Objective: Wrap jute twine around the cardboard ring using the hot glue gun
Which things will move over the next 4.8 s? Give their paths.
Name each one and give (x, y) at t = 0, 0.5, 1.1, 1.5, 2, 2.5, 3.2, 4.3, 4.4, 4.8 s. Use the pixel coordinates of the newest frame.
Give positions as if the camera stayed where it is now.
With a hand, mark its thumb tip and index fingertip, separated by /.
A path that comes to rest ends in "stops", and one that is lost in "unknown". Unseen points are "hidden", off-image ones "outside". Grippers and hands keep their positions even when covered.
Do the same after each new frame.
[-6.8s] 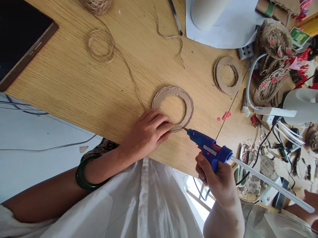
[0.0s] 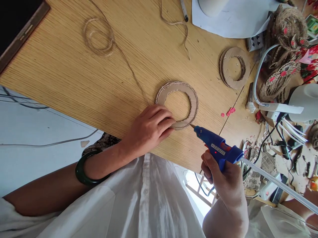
left hand: (171, 126)/(177, 123) (172, 125)/(176, 122) (182, 126)/(184, 120) (174, 126)/(179, 122) (172, 126)/(178, 122) (172, 125)/(178, 123) (172, 125)/(177, 123) (171, 125)/(174, 127) stops
right hand: (205, 152)/(209, 164) (204, 152)/(204, 161) (208, 152)/(208, 159) (207, 148)/(207, 152) (203, 150)/(202, 151) (203, 150)/(205, 158) (209, 150)/(211, 158) (207, 150)/(210, 157) (206, 151)/(208, 157) (204, 152)/(205, 160)

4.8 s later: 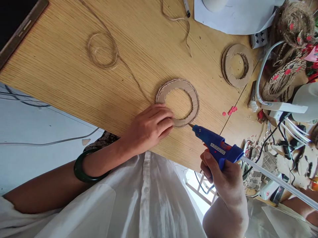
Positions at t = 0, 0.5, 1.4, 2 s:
left hand: (172, 124)/(174, 126) (167, 122)/(171, 124) (166, 120)/(167, 125) (160, 112)/(165, 116)

